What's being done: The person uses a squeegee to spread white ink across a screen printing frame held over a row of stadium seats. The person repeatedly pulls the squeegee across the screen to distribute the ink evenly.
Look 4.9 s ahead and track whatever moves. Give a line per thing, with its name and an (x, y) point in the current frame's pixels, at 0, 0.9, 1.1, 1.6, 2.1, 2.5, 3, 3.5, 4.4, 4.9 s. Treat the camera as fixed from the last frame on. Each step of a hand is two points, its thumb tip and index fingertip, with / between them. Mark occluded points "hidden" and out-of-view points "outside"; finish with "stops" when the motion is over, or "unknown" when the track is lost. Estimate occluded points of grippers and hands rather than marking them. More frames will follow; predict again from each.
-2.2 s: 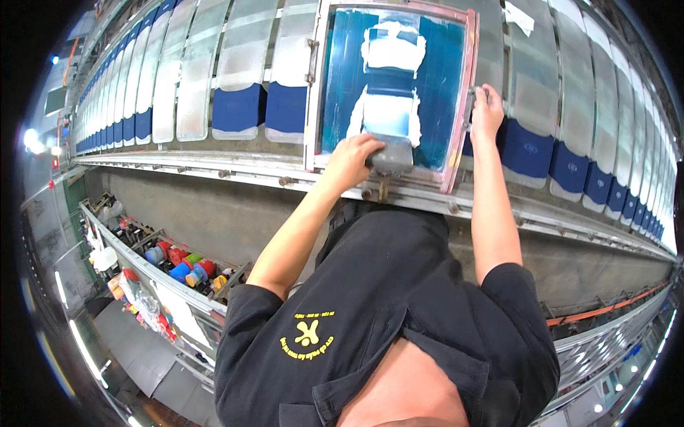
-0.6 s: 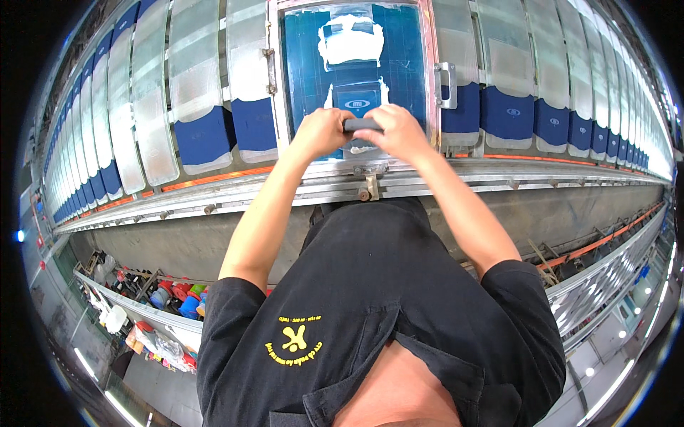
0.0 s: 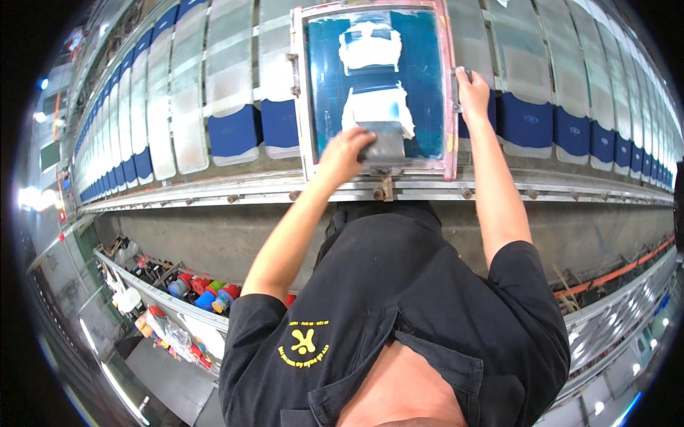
screen printing frame with blue mesh: (374, 85) (315, 87) (311, 90) (286, 94) (286, 94) (286, 94) (304, 91) (257, 101) (243, 109) (226, 110)
gray squeegee: (379, 143) (300, 132) (298, 104) (293, 94) (290, 96) (294, 131) (297, 143) (243, 158) (221, 128) (225, 109)
left hand: (359, 156)/(373, 136) (290, 145)/(292, 128) (287, 116)/(291, 104) (289, 105)/(290, 95) (285, 111)/(284, 101) (284, 141)/(286, 127) (282, 160)/(290, 140) (237, 170)/(239, 153) (214, 136)/(217, 124) (223, 122)/(225, 113)
right hand: (460, 70)/(459, 73) (385, 70)/(397, 65) (381, 71)/(395, 64) (297, 92)/(306, 77) (291, 106)/(301, 94) (300, 115)/(316, 102) (380, 64)/(385, 67) (317, 69)/(324, 66) (289, 83)/(307, 76) (225, 119)/(230, 106)

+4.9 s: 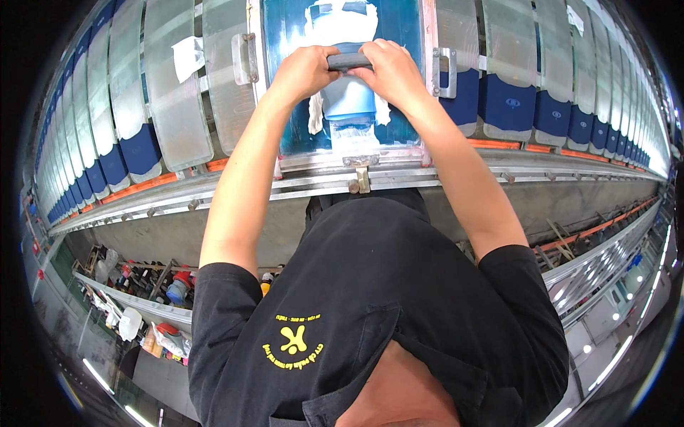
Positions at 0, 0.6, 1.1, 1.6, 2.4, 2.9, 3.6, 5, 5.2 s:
screen printing frame with blue mesh: (345, 62) (345, 62) (343, 61) (345, 52) (285, 103) (268, 154) outside (236, 27) (237, 23)
gray squeegee: (347, 61) (348, 95) (353, 76) (347, 128) (175, 176) (187, 178) (82, 202) (194, 58) (194, 60)
left hand: (338, 79)/(337, 66) (342, 102)/(340, 89) (336, 91)/(341, 73) (339, 142)/(330, 125) (143, 194)/(167, 164) (143, 195)/(171, 174) (59, 247)/(61, 197) (164, 61)/(194, 57) (163, 63)/(191, 55)
right hand: (353, 75)/(362, 58) (358, 104)/(365, 90) (441, 48)/(443, 47) (453, 43)/(451, 54) (447, 120)/(434, 135) unknown

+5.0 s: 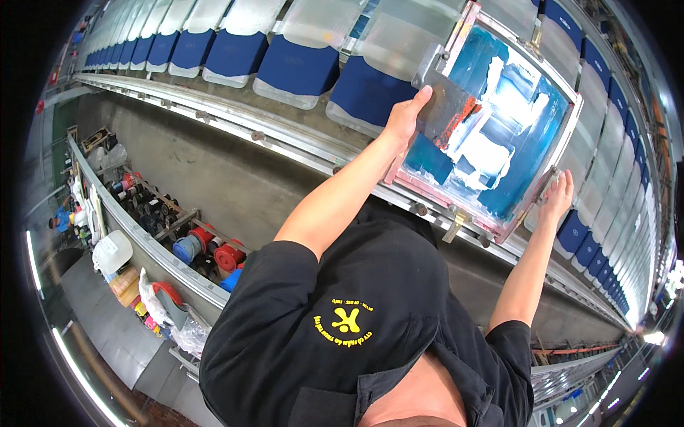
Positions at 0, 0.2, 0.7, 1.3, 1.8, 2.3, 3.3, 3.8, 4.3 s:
screen printing frame with blue mesh: (489, 123) (491, 120) (498, 123) (482, 121) (482, 122) (500, 127) (500, 127) (482, 117) (446, 98)
gray squeegee: (447, 112) (445, 113) (435, 110) (472, 179) (481, 152) (492, 126) (476, 160) (473, 153) (422, 158)
left hand: (425, 88)/(437, 103) (423, 88)/(436, 99) (419, 86)/(429, 93) (449, 178)/(470, 171) (468, 155)/(478, 144) (476, 126)/(481, 117) (467, 167)/(468, 155) (450, 156)/(473, 145) (399, 165)/(423, 146)
right hand: (562, 173)/(563, 169) (559, 168)/(560, 163) (551, 168)/(553, 165) (538, 152)/(543, 150) (535, 154)/(542, 154) (528, 138)/(549, 134) (505, 162)/(511, 155) (541, 151)/(540, 150) (527, 129)/(525, 127)

